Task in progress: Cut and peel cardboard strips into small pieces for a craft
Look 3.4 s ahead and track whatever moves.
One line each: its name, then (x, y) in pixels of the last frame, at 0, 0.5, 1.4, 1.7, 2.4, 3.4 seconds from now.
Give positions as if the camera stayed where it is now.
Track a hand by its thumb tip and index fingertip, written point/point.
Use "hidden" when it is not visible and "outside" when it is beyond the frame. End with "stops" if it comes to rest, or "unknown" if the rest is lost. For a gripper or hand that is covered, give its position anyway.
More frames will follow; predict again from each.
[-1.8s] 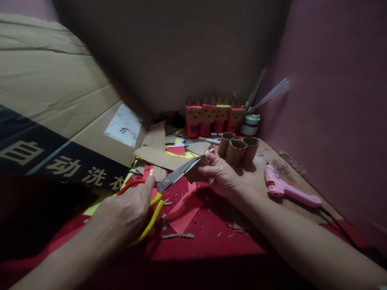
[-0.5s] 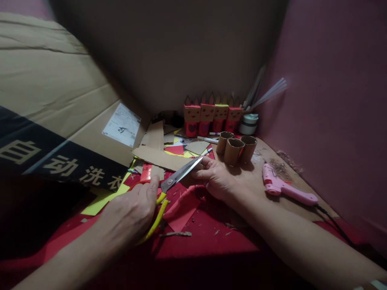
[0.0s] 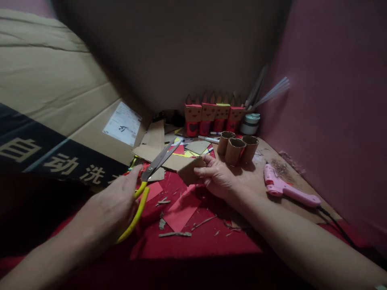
scissors with red and yellow handles: (146, 176) (155, 192) (163, 187) (160, 181) (153, 168) hidden
left hand: (141, 192)/(145, 168) (152, 204)/(153, 172) (155, 197)/(159, 181) unknown
right hand: (193, 173)/(198, 161) (194, 174)/(197, 163) (191, 176)/(194, 166) (192, 177)/(196, 166) (196, 170)/(199, 160) (198, 166)/(202, 156)

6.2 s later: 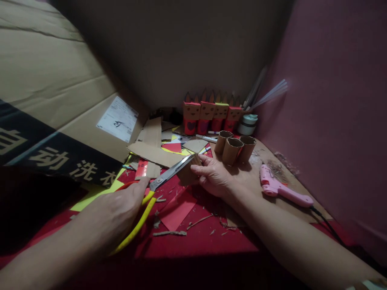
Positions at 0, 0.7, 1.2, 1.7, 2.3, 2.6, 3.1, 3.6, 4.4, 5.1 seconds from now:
scissors with red and yellow handles: hidden hidden (149, 154) (166, 145) (167, 145) (167, 146) (166, 147) (158, 158) (149, 165) (149, 165)
small folded brown cardboard strip: (189, 172) (188, 174) (186, 171) (185, 167) (184, 168) (185, 168) (187, 170) (188, 166) (192, 162) (187, 160)
right hand: (189, 169)/(188, 159) (189, 173)/(186, 162) (189, 170)/(186, 157) (188, 169)/(184, 161) (188, 167)/(182, 163) (188, 163)/(184, 163) (190, 162)/(185, 161) (193, 158)/(191, 157) (194, 157)/(189, 152) (199, 151)/(196, 154)

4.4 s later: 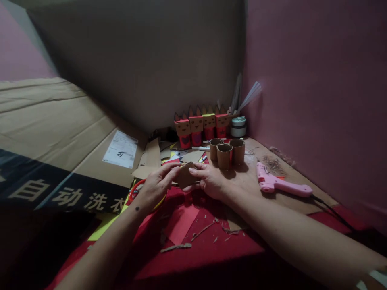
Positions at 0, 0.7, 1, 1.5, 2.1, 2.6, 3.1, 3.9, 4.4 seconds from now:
small folded brown cardboard strip: (186, 175) (182, 174) (182, 179) (186, 190) (189, 172) (186, 171) (182, 172) (182, 174) (180, 179)
left hand: (181, 168)/(185, 167) (178, 171)/(180, 175) (172, 167)/(171, 171) (180, 170)/(183, 170) (174, 186)/(179, 155) (181, 175)/(179, 181) (179, 172)/(179, 175) (176, 172)/(181, 162) (173, 183)/(170, 179)
right hand: (188, 171)/(182, 167) (190, 164)/(189, 167) (189, 184)/(189, 173) (188, 186)/(180, 163) (189, 171)/(189, 168) (188, 172)/(186, 166) (186, 170)/(184, 167) (188, 177)/(187, 168) (188, 180)/(184, 165)

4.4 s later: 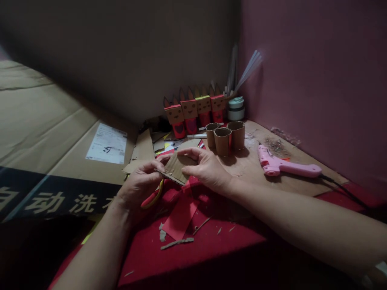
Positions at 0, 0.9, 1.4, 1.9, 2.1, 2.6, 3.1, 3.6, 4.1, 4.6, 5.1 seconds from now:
small folded brown cardboard strip: (174, 171) (177, 169) (180, 167) (180, 168) (181, 169) (177, 170) (177, 162) (184, 162) (186, 159) stops
left hand: (166, 176)/(162, 172) (169, 171)/(167, 165) (175, 169)/(173, 164) (176, 169)/(172, 165) (176, 169)/(172, 161) (170, 173)/(174, 162) (166, 172)/(166, 170) (178, 172)/(172, 172) (180, 171)/(182, 170) (177, 168)/(177, 173) (176, 167)/(176, 171)
right hand: (183, 171)/(177, 155) (184, 176)/(168, 153) (181, 176)/(173, 148) (183, 174)/(174, 150) (185, 177)/(173, 150) (192, 182)/(169, 153) (183, 156)/(171, 155) (183, 155)/(172, 157) (187, 148)/(171, 153) (192, 145)/(171, 152) (184, 163)/(174, 157)

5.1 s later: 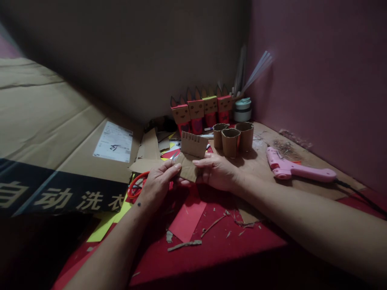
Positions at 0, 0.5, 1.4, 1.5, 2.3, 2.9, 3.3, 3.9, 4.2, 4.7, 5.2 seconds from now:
small folded brown cardboard strip: (192, 157) (191, 159) (188, 161) (188, 161) (189, 162) (190, 162) (180, 153) (179, 150) (183, 150) (182, 156) (186, 159)
left hand: (184, 166)/(184, 170) (182, 166)/(181, 171) (186, 171)/(178, 165) (187, 171)/(177, 167) (185, 167)/(176, 174) (189, 170)/(189, 168) (184, 165)/(182, 169) (186, 166)/(184, 170) (189, 169)/(192, 165) (191, 178)/(189, 169) (192, 176)/(192, 162)
right hand: (193, 162)/(182, 156) (188, 162)/(183, 154) (188, 159)/(180, 155) (188, 159)/(179, 155) (187, 160)/(178, 155) (188, 168)/(182, 152) (184, 171)/(184, 174) (184, 169)/(188, 178) (183, 168)/(191, 174) (184, 172)/(190, 176) (190, 160)/(189, 161)

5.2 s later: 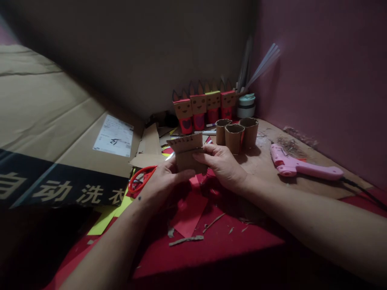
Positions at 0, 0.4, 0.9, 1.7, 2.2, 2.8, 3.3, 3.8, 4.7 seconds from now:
small folded brown cardboard strip: (188, 154) (185, 165) (190, 169) (199, 170) (176, 156) (182, 163) (190, 168) (194, 170) (189, 170)
left hand: (194, 171)/(194, 157) (190, 163)/(191, 153) (188, 163)/(190, 158) (188, 172)/(199, 158) (179, 151)/(182, 153) (181, 158)/(182, 151) (187, 163)/(189, 156) (191, 166)/(193, 163) (180, 155)/(190, 157)
right hand: (193, 154)/(191, 156) (189, 164)/(190, 165) (188, 162)/(189, 164) (193, 164)/(194, 163) (189, 167)/(188, 149) (194, 159)/(197, 168) (190, 164)/(188, 160) (191, 163)/(192, 160) (197, 161)/(189, 160)

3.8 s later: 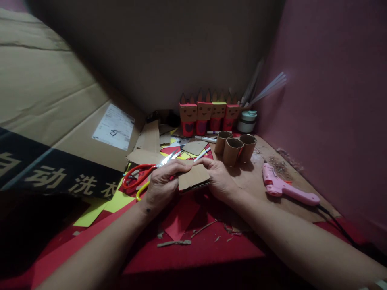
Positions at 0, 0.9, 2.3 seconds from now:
small folded brown cardboard strip: (193, 178) (188, 177) (195, 192)
left hand: (190, 174)/(194, 171) (182, 161)/(191, 164) (187, 170)/(189, 174)

